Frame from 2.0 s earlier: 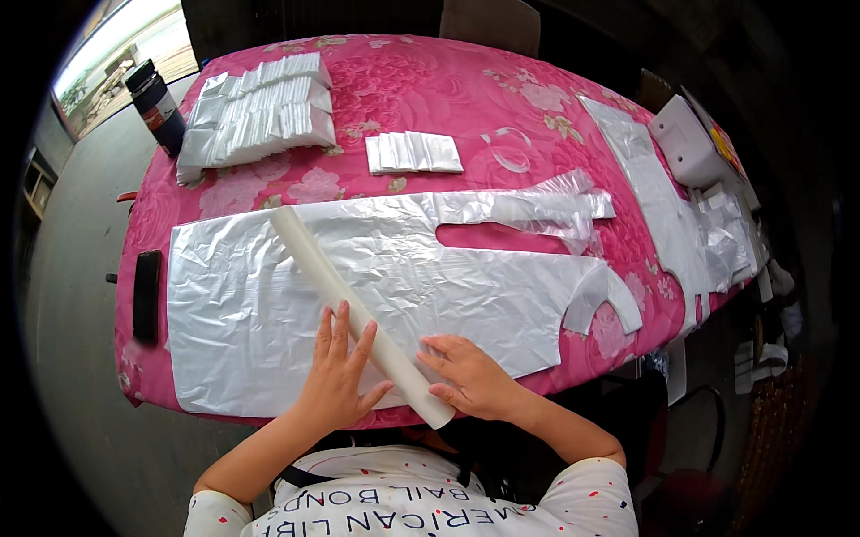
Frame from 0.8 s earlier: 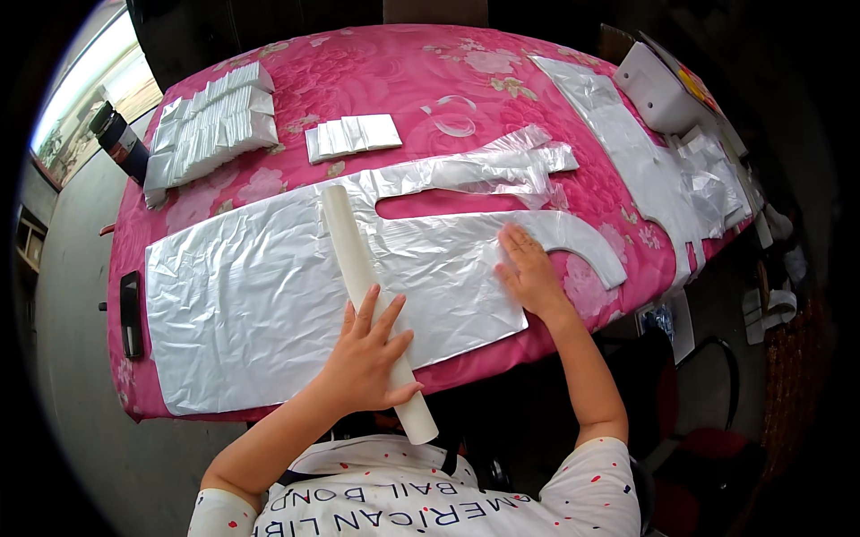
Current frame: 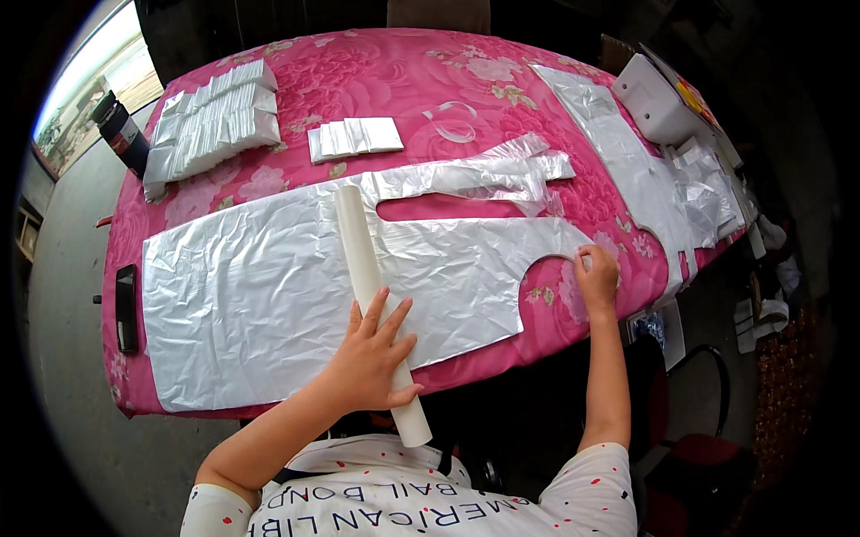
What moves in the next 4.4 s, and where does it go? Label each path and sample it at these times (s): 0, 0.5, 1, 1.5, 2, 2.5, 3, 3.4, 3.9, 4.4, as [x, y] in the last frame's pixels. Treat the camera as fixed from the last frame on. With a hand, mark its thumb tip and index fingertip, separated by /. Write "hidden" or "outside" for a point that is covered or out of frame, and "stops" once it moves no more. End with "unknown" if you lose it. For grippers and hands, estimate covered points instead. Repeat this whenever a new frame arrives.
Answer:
thin translucent plastic apron: [363, 275] [365, 276] [327, 291] [284, 302] [269, 303] [269, 303] [268, 296] [274, 297] [253, 297] [272, 293]
left hand: [417, 387]/[409, 341] [418, 387]/[412, 340] [350, 331]/[359, 324] [186, 342]/[189, 340] [238, 325]/[247, 300] [361, 322]/[357, 278] [366, 322]/[355, 281] [364, 321]/[355, 281] [365, 321]/[353, 281] [383, 320]/[367, 278]
right hand: [579, 256]/[583, 250] [545, 249]/[547, 248] [358, 398]/[354, 363] [395, 417]/[418, 401] [400, 413]/[416, 404] [399, 419]/[416, 412] [360, 233]/[375, 248] [463, 151]/[448, 148] [494, 80]/[468, 68] [180, 333]/[175, 300]

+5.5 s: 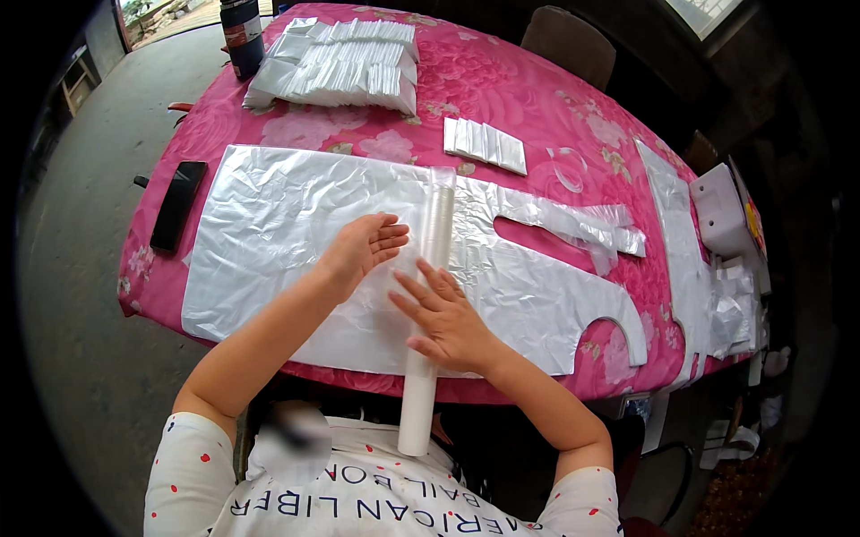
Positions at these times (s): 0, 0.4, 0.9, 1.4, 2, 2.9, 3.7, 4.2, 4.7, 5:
white plastic pipe: [429, 315] [287, 280] [232, 258] [234, 289] [299, 281] [324, 351] [299, 411] [377, 323] [383, 310] [380, 321]
thin translucent plastic apron: [336, 255] [271, 250] [243, 245] [240, 241] [307, 243] [339, 322] [473, 264] [393, 281] stops
left hand: [378, 211]/[395, 219] [200, 304]/[220, 295] [231, 380]/[202, 341] [198, 395]/[253, 367] [264, 406]/[308, 382] [291, 416]/[304, 411] [262, 453]/[273, 438] [352, 344]/[364, 314] [370, 410]/[382, 349] [390, 421]/[393, 360]
right hand: [402, 348]/[393, 300] [296, 316]/[282, 282] [196, 255]/[196, 221] [214, 242]/[235, 220] [263, 265]/[281, 239] [410, 235]/[406, 235] [548, 210]/[547, 217] [454, 197]/[454, 203] [450, 192]/[456, 182] [391, 335]/[378, 293]

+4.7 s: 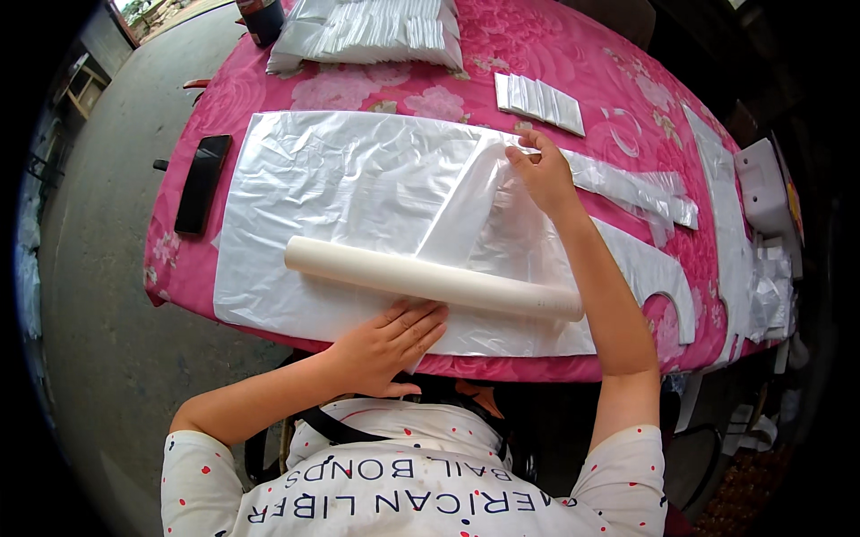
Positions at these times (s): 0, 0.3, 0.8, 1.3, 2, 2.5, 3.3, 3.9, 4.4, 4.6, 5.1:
white plastic pipe: [437, 282] [434, 295] [562, 224] [464, 209] [468, 171] stops
thin translucent plastic apron: [450, 242] [445, 247] [442, 259] [439, 265] [436, 280] [444, 258] [442, 259] [432, 291] [430, 257] [430, 257] [438, 260]
left hand: [422, 390]/[436, 324] [443, 400]/[447, 335] [409, 385]/[451, 346] [419, 373]/[458, 356] [411, 367]/[441, 345] [422, 300]/[419, 259] [429, 306]/[436, 250] [403, 331]/[430, 305] [413, 277]/[388, 221] [411, 275]/[383, 217] [462, 301]/[436, 224]
right hand: [504, 152]/[509, 142] [448, 310]/[434, 266] [564, 258]/[571, 217] [483, 228]/[464, 193] [460, 334]/[430, 310] [458, 285]/[459, 283] [462, 282]/[459, 242] [458, 314]/[442, 302] [450, 266]/[458, 277] stops

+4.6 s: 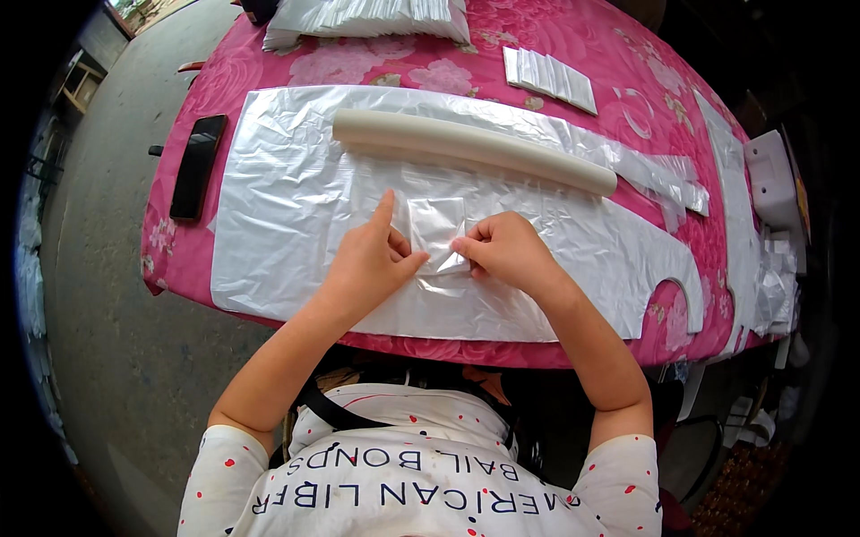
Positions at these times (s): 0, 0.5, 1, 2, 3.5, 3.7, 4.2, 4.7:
white plastic pipe: [480, 146] [480, 146] [480, 146] [480, 146] [503, 254] [530, 261] [526, 261] [537, 265]
thin translucent plastic apron: [438, 238] [447, 241] [444, 237] [405, 297] [588, 91] stops
thin translucent plastic apron: [370, 208] [370, 208] [370, 208] [370, 208] [370, 208] [370, 208] [535, 225] [487, 220]
left hand: [418, 256]/[388, 195] [470, 283]/[444, 202] [457, 287]/[428, 205] [354, 371]/[350, 340] [516, 333]/[520, 278] [538, 345]/[539, 301] [537, 341]/[538, 303] [552, 278]/[550, 257]
right hand: [458, 246]/[468, 261] [460, 247]/[471, 259] [479, 263]/[487, 255] [429, 298]/[434, 287] [585, 290]/[594, 256] [674, 282]/[681, 269] [685, 288]/[690, 290] [544, 296]/[550, 271]

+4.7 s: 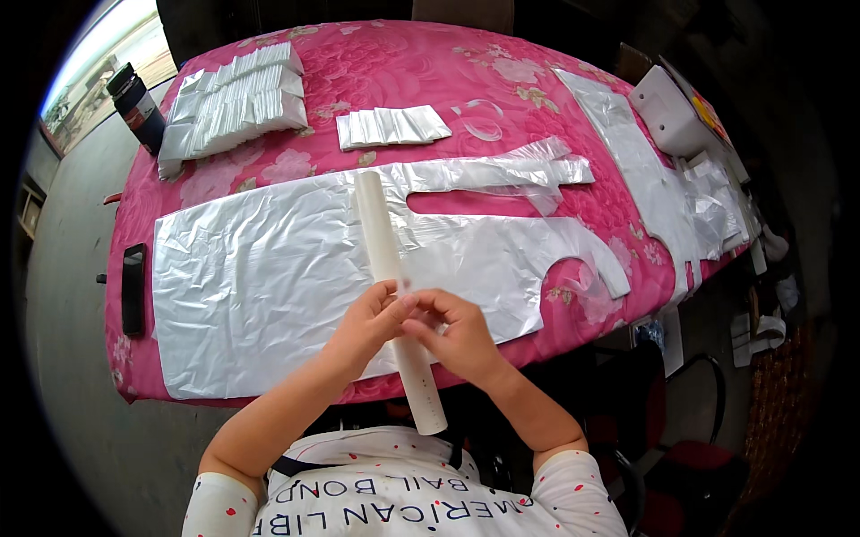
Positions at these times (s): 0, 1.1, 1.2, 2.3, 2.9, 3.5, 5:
white plastic pipe: [396, 299] [405, 302] [408, 302] [400, 305] [400, 305] [400, 305] [214, 337]
thin translucent plastic apron: [356, 275] [286, 288] [286, 288] [294, 285] [269, 281] [264, 282] [197, 322]
left hand: [409, 306]/[411, 288] [379, 320]/[381, 274] [382, 321]/[382, 274] unknown
right hand: [409, 324]/[409, 300] [414, 408]/[426, 396] [415, 408]/[427, 396] [548, 151]/[539, 144] [255, 149]/[244, 155] [196, 367]/[177, 321] [221, 350]/[194, 320]

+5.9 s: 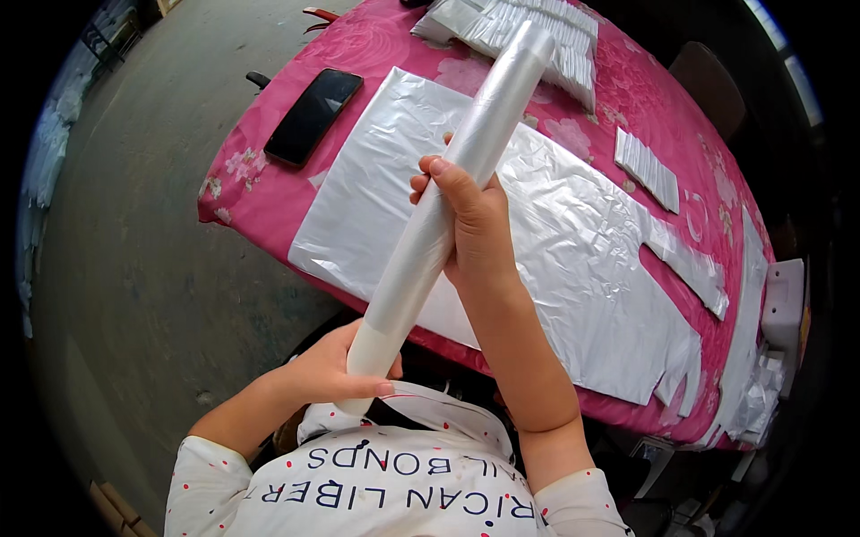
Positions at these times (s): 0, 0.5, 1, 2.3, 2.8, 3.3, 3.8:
white plastic pipe: [435, 222] [471, 249] [438, 325] [493, 340] [522, 304] [531, 309] [599, 289]
thin translucent plastic apron: [453, 188] [492, 226] [469, 305] [536, 277] [547, 267] [531, 265] [524, 277]
left hand: [391, 393]/[409, 336] [411, 309]/[425, 307] [401, 376]/[400, 382] [459, 344]/[479, 312] [463, 392]/[506, 343] [477, 399]/[512, 357] [465, 381]/[511, 356]
right hand: [438, 160]/[448, 145] [456, 248]/[459, 219] [608, 210]/[602, 204] [614, 214]/[609, 218] [605, 203]/[601, 202] [536, 331]/[541, 293] [602, 317]/[617, 282]

